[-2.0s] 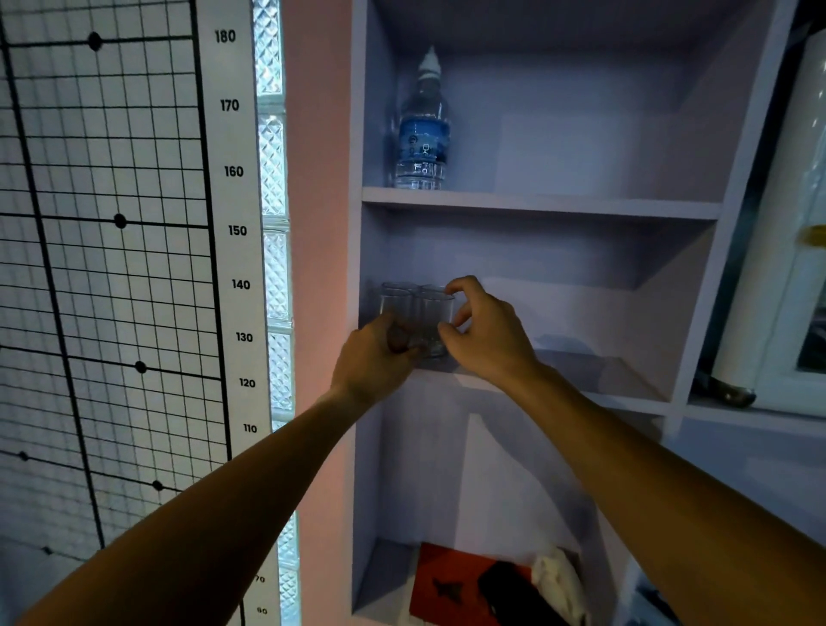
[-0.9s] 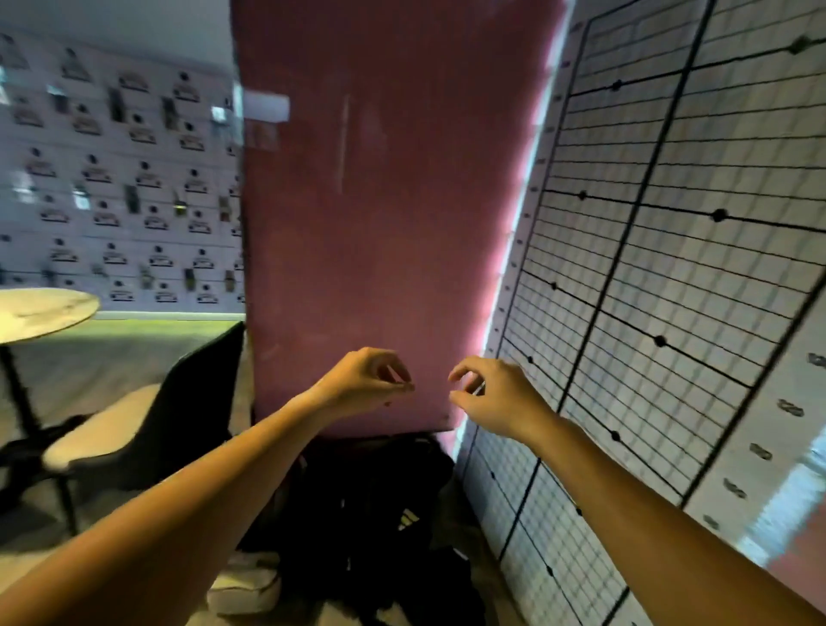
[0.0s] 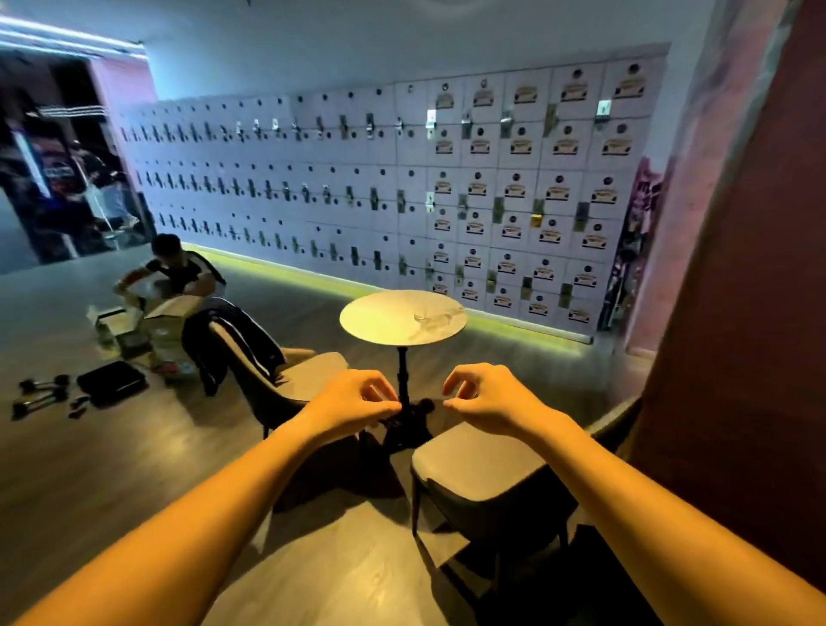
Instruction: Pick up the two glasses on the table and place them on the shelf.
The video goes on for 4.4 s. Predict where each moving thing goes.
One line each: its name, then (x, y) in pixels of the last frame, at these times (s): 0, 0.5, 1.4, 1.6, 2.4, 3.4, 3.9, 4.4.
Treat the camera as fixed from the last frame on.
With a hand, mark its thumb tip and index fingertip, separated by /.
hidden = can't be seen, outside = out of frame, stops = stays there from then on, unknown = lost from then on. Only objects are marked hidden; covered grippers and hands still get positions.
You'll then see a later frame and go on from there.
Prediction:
clear drinking glass: (422, 311) (422, 311) (422, 311) (422, 311) (422, 308) (482, 363) outside hidden
left hand: (403, 404)/(396, 401) (362, 327)/(358, 327) (399, 273)/(398, 274) (404, 279)/(403, 279) (421, 310)/(421, 307) (467, 372)/(494, 366) outside unknown
right hand: (446, 402)/(445, 398) (394, 326)/(393, 325) (417, 270)/(418, 272) (418, 276)/(419, 278) (422, 303)/(422, 305) (470, 350)/(477, 356) outside unknown

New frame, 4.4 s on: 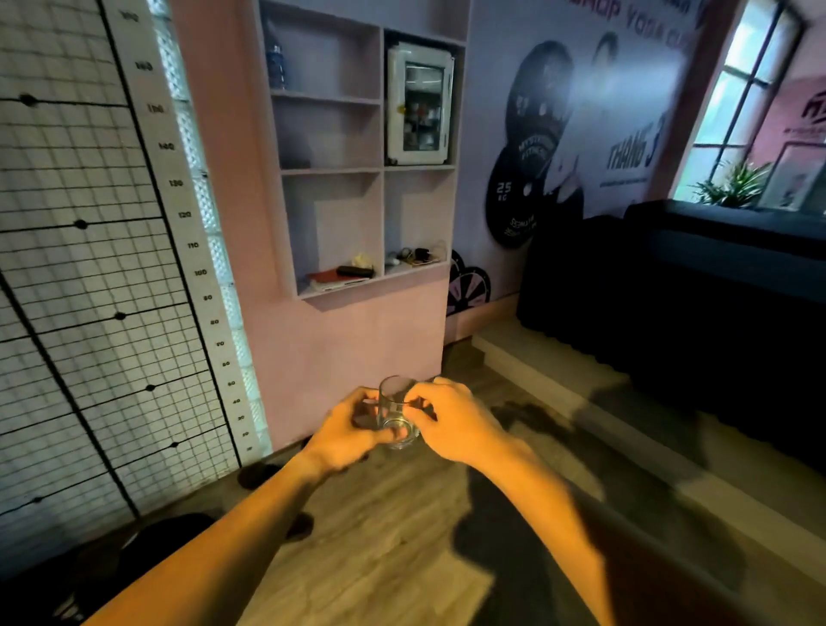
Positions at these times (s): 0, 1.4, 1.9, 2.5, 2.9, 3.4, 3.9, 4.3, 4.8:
clear drinking glass: (398, 412) (364, 167) (343, 148) (332, 144) (326, 142) stops
clear drinking glass: hidden (297, 151) (297, 151) (297, 151) (297, 151) (300, 152) (321, 146) (340, 150) (333, 147)
left hand: (403, 434)/(390, 406) (365, 179)/(354, 169) (341, 157)/(325, 150) (328, 156)/(321, 154) (326, 157)/(322, 159) (309, 156)/(308, 157) (329, 154)/(322, 150) (341, 155)/(335, 152) (333, 151)/(325, 150)
right hand: (409, 409)/(406, 404) (365, 169)/(363, 169) (339, 146)/(337, 147) (327, 153)/(325, 137) (323, 153)/(317, 143) (308, 146)/(300, 139) (325, 144)/(326, 140) (341, 146)/(339, 141) (335, 147)/(333, 137)

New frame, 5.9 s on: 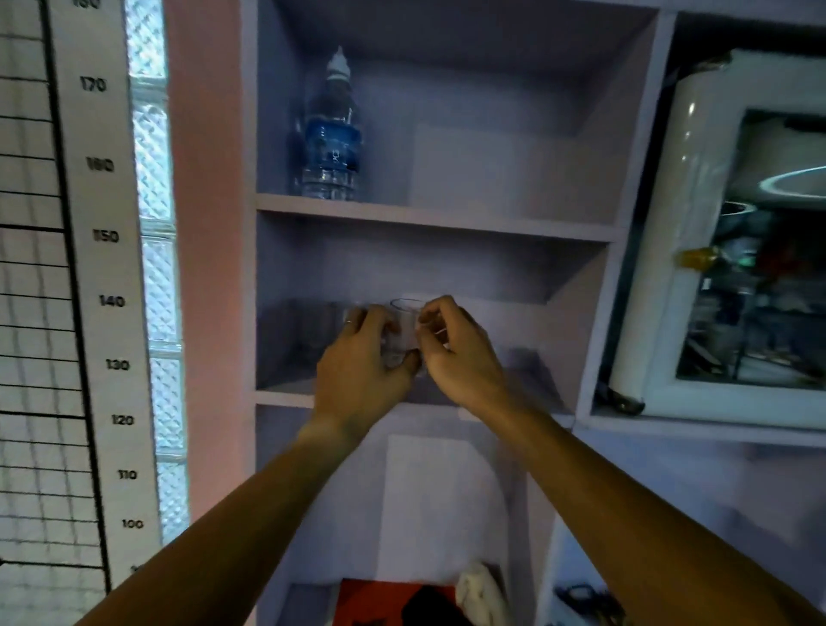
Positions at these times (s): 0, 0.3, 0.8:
clear drinking glass: (403, 332) (480, 347) (470, 338)
left hand: (426, 354)/(406, 332) (482, 363)/(472, 348) (469, 350)/(458, 338)
right hand: (427, 329)/(426, 322) (486, 341)/(488, 328) (482, 338)/(486, 314)

